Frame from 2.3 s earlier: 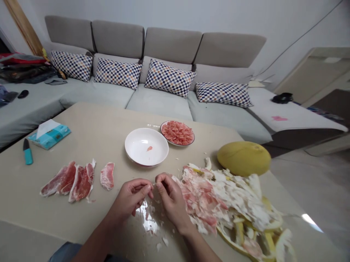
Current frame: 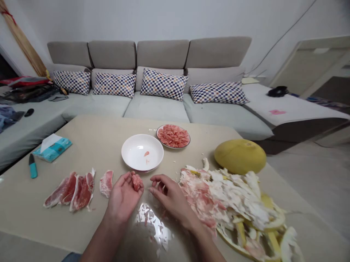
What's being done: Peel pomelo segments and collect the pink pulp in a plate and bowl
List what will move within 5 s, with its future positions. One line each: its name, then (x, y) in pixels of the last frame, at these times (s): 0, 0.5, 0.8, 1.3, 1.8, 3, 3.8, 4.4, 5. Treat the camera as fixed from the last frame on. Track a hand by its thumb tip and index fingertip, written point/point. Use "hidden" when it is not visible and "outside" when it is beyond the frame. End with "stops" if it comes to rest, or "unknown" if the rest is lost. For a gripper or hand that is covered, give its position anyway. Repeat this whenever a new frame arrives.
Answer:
peeled pink pomelo pulp chunk: (136, 181) (138, 182) (141, 183) (144, 184) (145, 184) (144, 185) (147, 186) (142, 183) (139, 179)
left hand: (132, 174)/(132, 173) (145, 180)/(142, 177) (147, 182)/(145, 178) (148, 185)/(148, 177) (146, 182)/(146, 176) (148, 185)/(149, 179) (148, 186)/(148, 178) (144, 183)/(144, 174) (138, 178)/(140, 170)
right hand: (152, 190)/(150, 180) (145, 187)/(145, 184) (146, 187)/(145, 183) (148, 185)/(147, 183) (151, 181)/(145, 180) (148, 181)/(148, 186) (152, 179)/(152, 188) (156, 174)/(154, 179) (155, 156)/(153, 156)

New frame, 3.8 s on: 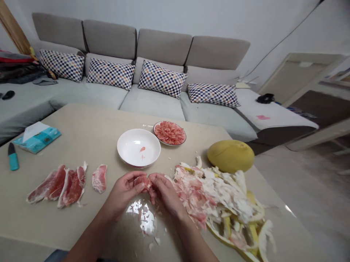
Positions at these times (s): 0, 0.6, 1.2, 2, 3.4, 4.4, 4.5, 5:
peeled pink pomelo pulp chunk: (144, 183) (140, 180) (137, 175) (142, 179) (134, 174) (137, 175) (137, 176) (142, 181)
left hand: (146, 183)/(145, 175) (142, 179)/(142, 171) (135, 174)/(138, 166) (142, 179)/(143, 170) (135, 172)/(137, 167) (139, 175)/(138, 174) (140, 177)/(138, 174) (147, 184)/(143, 181)
right hand: (150, 175)/(150, 185) (155, 171)/(151, 175) (155, 153)/(151, 152) (148, 181)/(147, 185) (145, 157)/(142, 158) (153, 181)/(156, 185) (154, 188)/(152, 183) (148, 181)/(146, 182)

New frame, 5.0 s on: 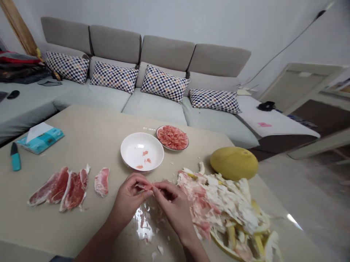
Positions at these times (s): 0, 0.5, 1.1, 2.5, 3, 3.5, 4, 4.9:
peeled pink pomelo pulp chunk: (147, 187) (149, 189) (148, 192) (152, 190) (151, 187) (154, 191) (151, 197) (147, 188)
left hand: (152, 190)/(148, 186) (155, 193)/(150, 188) (148, 187)/(154, 183) (155, 192)/(159, 187) (155, 193)/(157, 179) (156, 196)/(155, 177) (152, 193)/(152, 190) (150, 187)/(147, 182)
right hand: (153, 187)/(151, 188) (152, 188)/(154, 193) (158, 192)/(157, 194) (171, 182)/(170, 188) (157, 190)/(155, 190) (160, 191)/(157, 194) (158, 194)/(156, 198) (154, 195)/(153, 198)

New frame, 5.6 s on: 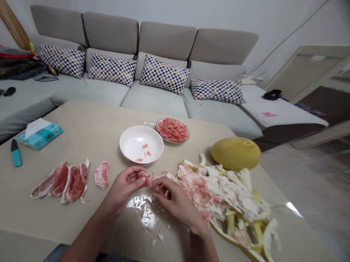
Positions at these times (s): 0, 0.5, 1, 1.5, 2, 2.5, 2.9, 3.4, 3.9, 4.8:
peeled pink pomelo pulp chunk: (145, 180) (146, 181) (144, 179) (148, 181) (149, 182) (146, 180) (148, 181) (146, 179) (137, 172) (144, 176)
left hand: (146, 177)/(144, 171) (148, 179)/(146, 173) (143, 174)/(143, 171) (150, 179)/(147, 175) (150, 181)/(148, 176) (152, 183)/(147, 177) (150, 182)/(148, 175) (149, 181)/(147, 175) (140, 172)/(136, 160) (145, 174)/(147, 171)
right hand: (157, 192)/(155, 194) (153, 187)/(151, 188) (160, 183)/(161, 192) (153, 181)/(151, 180) (156, 179)/(154, 181) (154, 181)/(151, 181) (157, 179)/(153, 179) (159, 176)/(155, 177) (155, 158)/(151, 157) (150, 176)/(146, 175)

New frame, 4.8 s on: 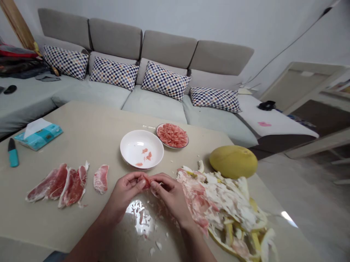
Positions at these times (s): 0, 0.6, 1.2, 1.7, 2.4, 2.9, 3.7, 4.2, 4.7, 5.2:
peeled pink pomelo pulp chunk: (145, 181) (146, 182) (145, 182) (147, 183) (142, 179) (145, 181) (151, 188) stops
left hand: (147, 180)/(148, 177) (147, 180)/(149, 177) (149, 182)/(148, 179) (146, 180)/(148, 177) (143, 177)/(144, 174) (145, 180)/(143, 172) (152, 186)/(154, 179) (156, 187)/(152, 183) (154, 186)/(149, 175) (155, 188)/(152, 181)
right hand: (151, 181)/(147, 181) (154, 180)/(149, 178) (150, 183)/(149, 182) (157, 179)/(152, 177) (161, 172)/(158, 171) (154, 172)/(147, 170) (154, 185)/(152, 189) (155, 181)/(156, 190) (150, 185)/(152, 181) (153, 183)/(153, 186)

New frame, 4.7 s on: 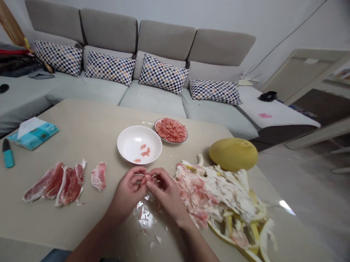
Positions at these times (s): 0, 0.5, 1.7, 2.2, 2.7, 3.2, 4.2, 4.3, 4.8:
peeled pink pomelo pulp chunk: (147, 179) (147, 181) (144, 179) (129, 167) (140, 176) (141, 175) (132, 168) (131, 170) (139, 171)
left hand: (151, 182)/(146, 171) (151, 183)/(149, 177) (148, 179)/(146, 172) (126, 164)/(128, 160) (138, 171)/(142, 171) (139, 173)/(144, 168) (130, 168)/(134, 163) (130, 168)/(134, 162) (135, 171)/(140, 163)
right hand: (147, 181)/(149, 177) (150, 179)/(150, 182) (150, 179)/(149, 179) (157, 175)/(157, 180) (160, 174)/(158, 173) (149, 184)/(146, 177) (147, 161)/(139, 155) (141, 174)/(132, 166) (146, 171)/(141, 167)

